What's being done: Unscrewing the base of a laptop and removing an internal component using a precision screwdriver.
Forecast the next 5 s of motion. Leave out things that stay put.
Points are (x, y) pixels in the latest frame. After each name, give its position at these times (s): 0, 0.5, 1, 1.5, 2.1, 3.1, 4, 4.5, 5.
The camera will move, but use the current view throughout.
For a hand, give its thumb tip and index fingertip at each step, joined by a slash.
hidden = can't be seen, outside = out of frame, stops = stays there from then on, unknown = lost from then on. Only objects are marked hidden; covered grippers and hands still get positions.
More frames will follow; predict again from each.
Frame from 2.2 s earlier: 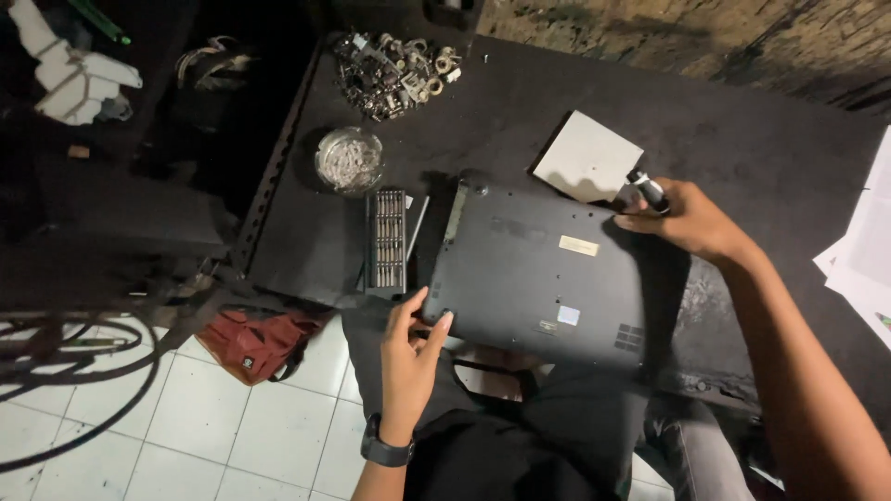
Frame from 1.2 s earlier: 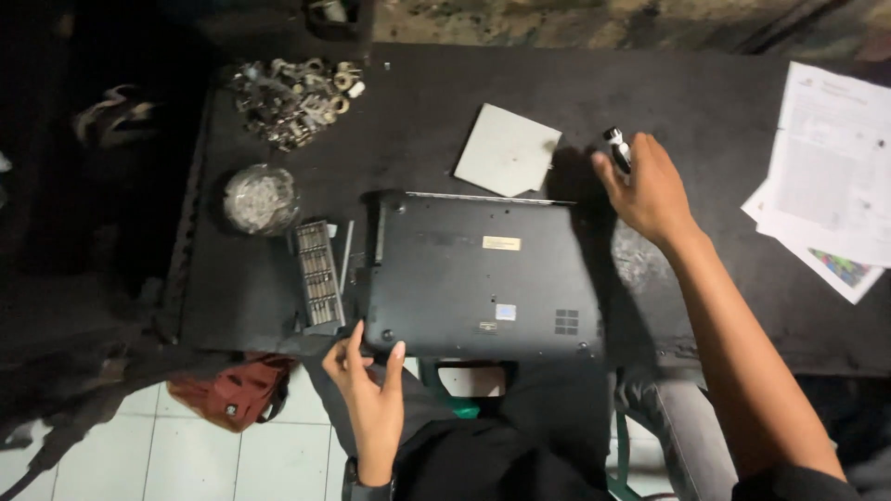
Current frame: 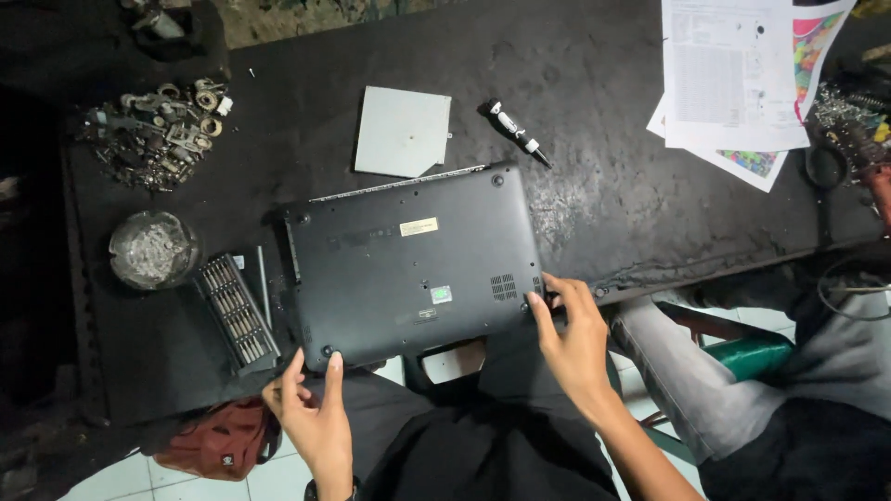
black laptop with bottom cover: (414, 264) (433, 310) (433, 310) (430, 312) (429, 308) (434, 327) (435, 340) (431, 332) (429, 328)
left hand: (334, 361)/(303, 350) (335, 414)/(321, 405) (336, 412)/(349, 414) (327, 406)/(340, 410) (324, 398)/(340, 417) (390, 410)/(389, 449) (382, 423)/(391, 434) (388, 413)/(382, 447) (334, 414)/(373, 379)
right hand: (534, 298)/(542, 277) (553, 345)/(569, 337) (558, 339)/(554, 364) (550, 340)/(529, 338) (557, 349)/(541, 359) (553, 364)/(544, 375) (563, 259)/(543, 258) (525, 229)/(551, 255) (520, 228)/(529, 227)

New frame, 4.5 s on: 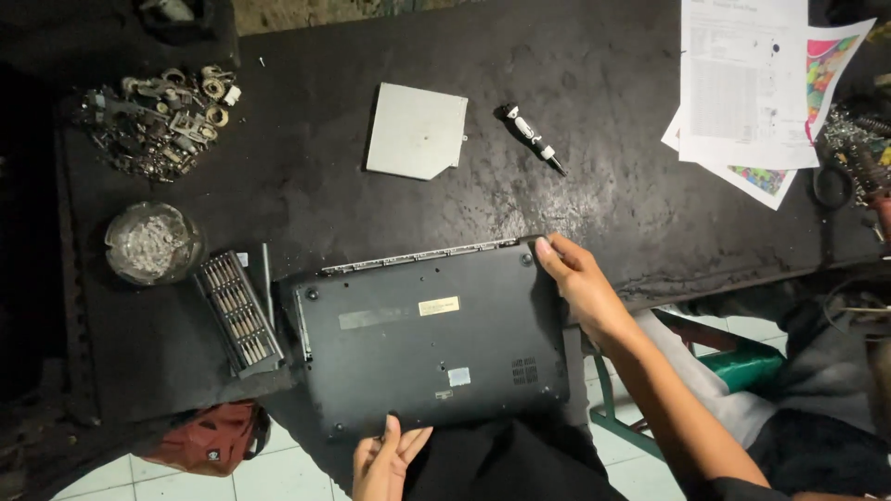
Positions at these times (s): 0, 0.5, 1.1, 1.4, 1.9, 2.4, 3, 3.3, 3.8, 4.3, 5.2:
black laptop with bottom cover: (434, 338) (432, 334) (450, 304) (449, 295) (445, 278) stops
black and white precision screwdriver: (533, 138) (533, 138) (533, 138) (533, 138) (533, 138) (533, 138) (533, 138) (529, 135) (610, 128) (589, 152) (579, 162)
left hand: (387, 419)/(380, 453) (334, 420)/(373, 384) (354, 386)/(384, 362) (381, 382)/(397, 407) (373, 307)/(344, 279) (405, 266)/(346, 215) (409, 257)/(350, 214) stops
right hand: (538, 240)/(563, 268) (531, 239)/(539, 236) (468, 312)/(477, 255) (459, 301)/(469, 245) (451, 270)/(457, 221) (454, 271)/(458, 220) (462, 263)/(462, 223) (518, 149)/(529, 108) (605, 129)/(649, 72) (571, 163)/(618, 136) (558, 181)/(612, 137)

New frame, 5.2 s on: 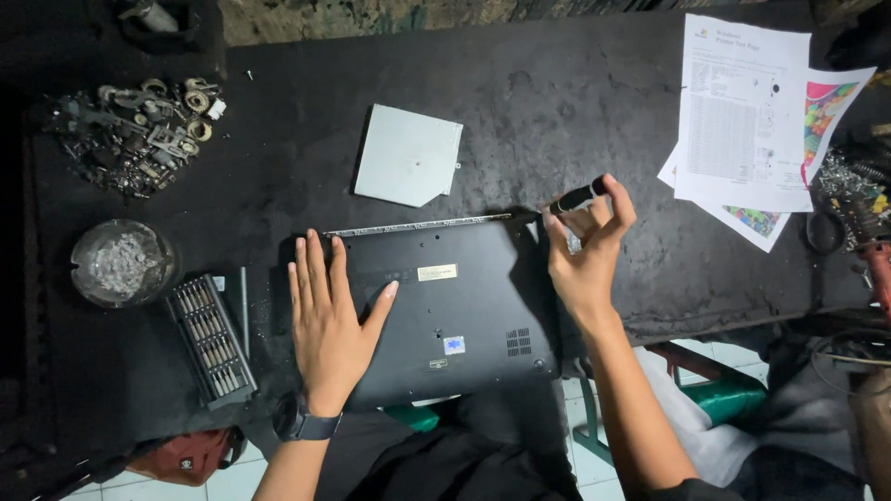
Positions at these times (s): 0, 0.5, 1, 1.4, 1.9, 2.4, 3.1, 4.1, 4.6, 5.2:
black and white precision screwdriver: (574, 199) (569, 204) (555, 205) (473, 213) (453, 224) (454, 224) (485, 248) (445, 349) (440, 344) (612, 331)
left hand: (395, 287)/(338, 243) (394, 288)/(337, 244) (394, 287)/(336, 242) (390, 288)/(379, 247) (402, 294)/(377, 247) (402, 294)/(376, 248) (401, 294)/(377, 250) (384, 327)/(364, 282) stops
right hand: (551, 217)/(609, 179) (551, 219)/(604, 185) (523, 219)/(598, 187) (459, 231)/(501, 193) (428, 244)/(466, 205) (446, 242)/(470, 207) (458, 261)/(521, 229) (435, 356)/(441, 348) (434, 346)/(429, 341) (581, 327)/(660, 329)

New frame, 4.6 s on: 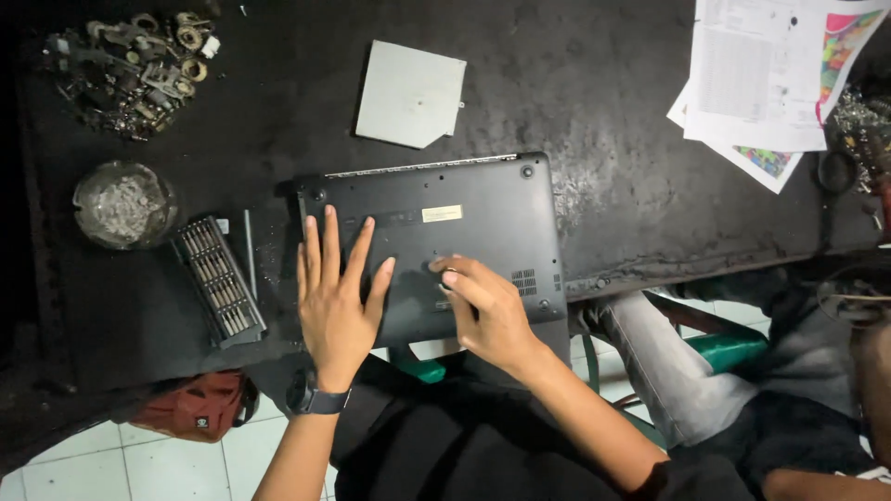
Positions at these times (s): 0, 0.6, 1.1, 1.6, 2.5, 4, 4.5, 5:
black and white precision screwdriver: (447, 278) (620, 264) (592, 261) (611, 272) (596, 315) (522, 324) (483, 267) (454, 278)
right hand: (440, 283)/(435, 270) (588, 262)/(668, 258) (567, 264)/(622, 251) (578, 273)/(649, 261) (569, 317)/(629, 311) (507, 327)/(549, 320) (469, 276)/(516, 248) (448, 282)/(460, 261)

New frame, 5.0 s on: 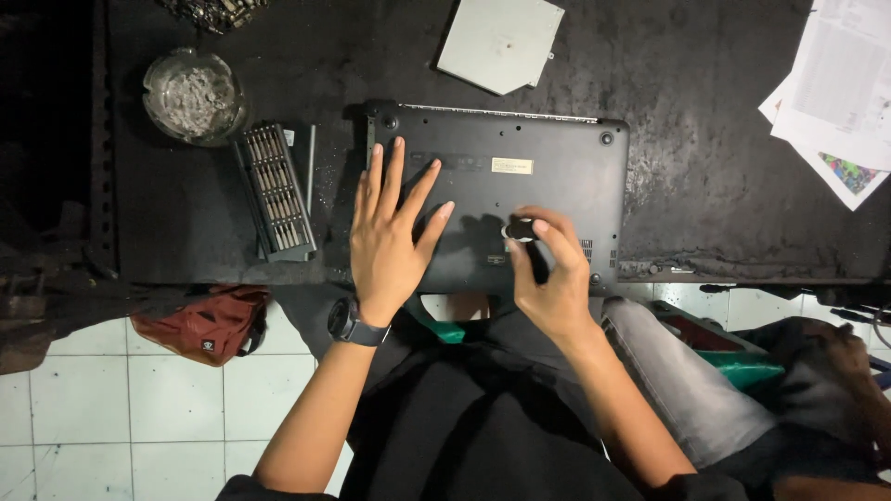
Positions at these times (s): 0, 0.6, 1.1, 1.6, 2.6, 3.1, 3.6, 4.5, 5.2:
black and white precision screwdriver: (519, 230) (499, 275) (479, 292) (459, 282) (382, 287) (408, 190) (387, 187) (484, 75) (454, 83)
left hand: (451, 208)/(439, 163) (450, 206)/(438, 163) (422, 255)/(416, 189) (377, 291)/(394, 201) (366, 288)/(385, 168) (372, 303)/(367, 159) (378, 309)/(371, 160) (416, 217)/(365, 119) (440, 169)/(383, 105)
right hand: (507, 236)/(536, 211) (483, 286)/(524, 255) (464, 300)/(491, 285) (434, 292)/(489, 269) (382, 286)/(367, 291) (396, 209)/(436, 169) (364, 207)/(399, 166) (461, 99)/(527, 49) (446, 113)/(482, 55)

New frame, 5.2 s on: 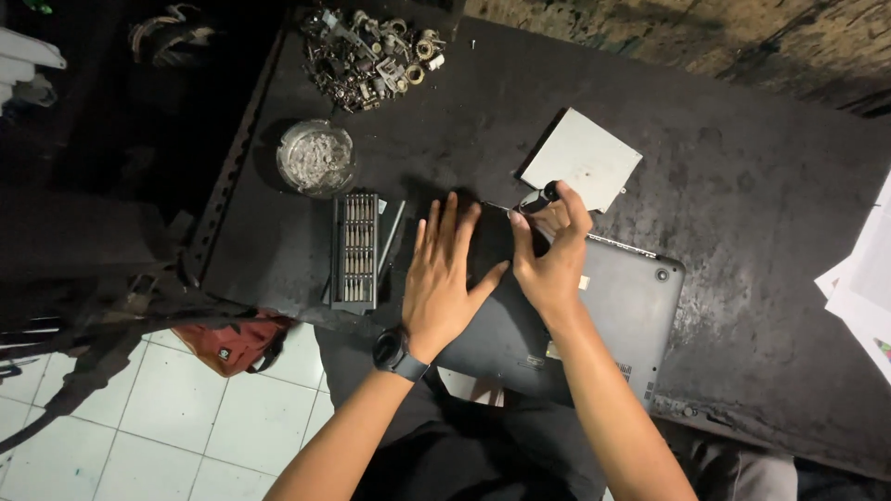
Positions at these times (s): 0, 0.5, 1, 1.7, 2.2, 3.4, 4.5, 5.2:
black and white precision screwdriver: (537, 199) (523, 210) (517, 215) (484, 182) (468, 200) (610, 243) (659, 333) (683, 344)
silver optical drive: (583, 160) (583, 160) (583, 160) (583, 160) (583, 160) (583, 160) (590, 165) (621, 190)
left hand: (507, 268)/(473, 205) (507, 268)/(478, 223) (506, 268)/(478, 222) (500, 271)/(472, 232) (502, 271)/(475, 222) (512, 269)/(486, 224) (594, 201)/(539, 139) (595, 186)/(583, 155)
right hand: (523, 220)/(568, 184) (508, 227)/(536, 199) (508, 225)/(532, 198) (466, 200)/(500, 154) (462, 206)/(467, 178) (587, 252)/(645, 232) (633, 336)/(697, 321) (654, 343)/(746, 347)

